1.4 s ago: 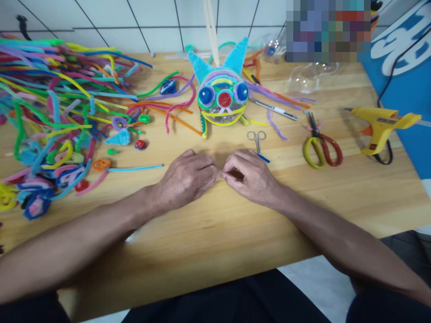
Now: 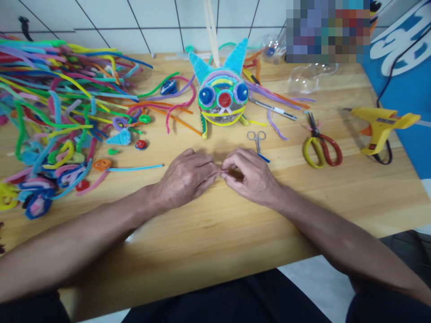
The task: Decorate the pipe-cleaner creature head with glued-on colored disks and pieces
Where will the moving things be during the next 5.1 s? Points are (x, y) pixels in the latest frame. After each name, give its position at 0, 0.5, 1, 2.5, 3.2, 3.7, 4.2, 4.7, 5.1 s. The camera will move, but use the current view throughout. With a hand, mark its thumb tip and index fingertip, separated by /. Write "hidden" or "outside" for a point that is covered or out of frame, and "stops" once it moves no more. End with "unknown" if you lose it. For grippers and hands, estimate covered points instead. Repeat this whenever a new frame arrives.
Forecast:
left hand: (218, 174)/(217, 174) (217, 173)/(216, 175) (218, 170)/(218, 174) (216, 165)/(216, 170) (220, 165)/(219, 170) (220, 164)/(218, 169) (208, 153)/(208, 160) (227, 190)/(235, 166) (230, 207)/(234, 166)
right hand: (227, 170)/(225, 173) (225, 170)/(226, 174) (224, 170)/(225, 168) (223, 164)/(225, 165) (226, 165)/(229, 172) (223, 167)/(226, 171) (222, 166)/(227, 169) (246, 151)/(244, 153) (273, 131)/(272, 133)

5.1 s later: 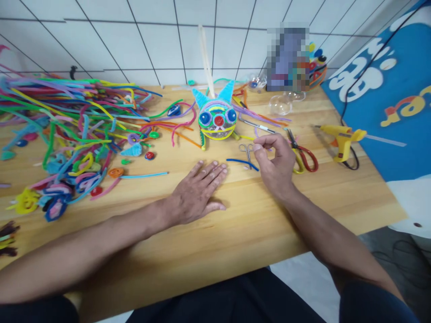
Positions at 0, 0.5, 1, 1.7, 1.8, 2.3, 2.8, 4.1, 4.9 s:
left hand: (226, 209)/(228, 173) (227, 205)/(226, 169) (229, 202)/(228, 169) (216, 179)/(218, 179) (217, 180)/(218, 180) (218, 183)/(216, 185) (228, 200)/(236, 185) (114, 199)/(122, 201) unknown
right hand: (256, 144)/(255, 145) (242, 156)/(240, 157) (238, 158)/(238, 161) (234, 162)/(230, 165) (233, 163)/(230, 165) (234, 162)/(229, 159) (231, 175)/(217, 173) (224, 174)/(219, 176) (221, 179)/(217, 181)

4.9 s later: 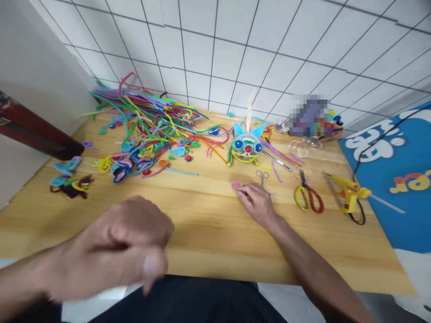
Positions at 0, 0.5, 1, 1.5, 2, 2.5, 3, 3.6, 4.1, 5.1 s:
short red pipe cleaner: hidden hidden hidden hidden hidden (270, 177) (244, 185) (236, 194) (236, 195) (242, 197)
right hand: (238, 191)/(235, 192) (240, 190)/(236, 191) (261, 175)/(257, 177) (272, 132)/(266, 132) (272, 127)/(269, 128) (271, 177)/(268, 180) (251, 189)/(255, 175) (237, 196)/(235, 198) (239, 198)/(239, 201) (236, 196)/(235, 198)

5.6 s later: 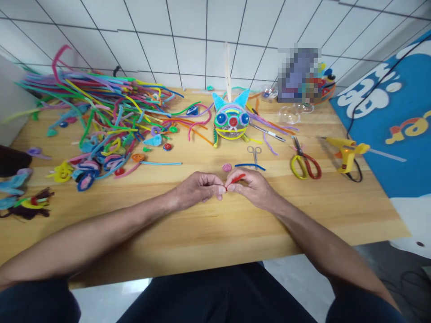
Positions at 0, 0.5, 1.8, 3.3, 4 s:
short red pipe cleaner: (234, 181) (234, 178) (221, 179) (215, 163) (213, 163)
left hand: (229, 190)/(220, 198) (228, 185)/(221, 195) (220, 179)/(214, 184) (214, 166)/(213, 171) (211, 162)/(207, 171)
right hand: (225, 186)/(226, 188) (226, 183)/(227, 184) (223, 178)/(221, 183) (219, 164)/(218, 168) (214, 162)/(215, 168)

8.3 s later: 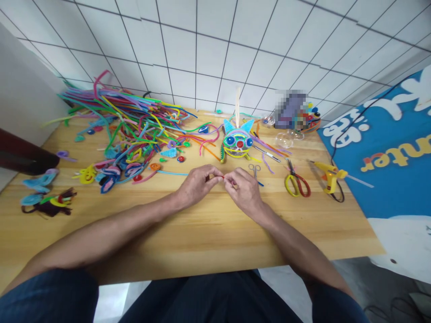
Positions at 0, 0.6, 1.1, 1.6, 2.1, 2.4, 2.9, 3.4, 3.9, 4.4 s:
right hand: (227, 179)/(224, 184) (225, 177)/(223, 179) (229, 180)/(226, 184) (227, 177)/(225, 180) (225, 177)/(224, 178) stops

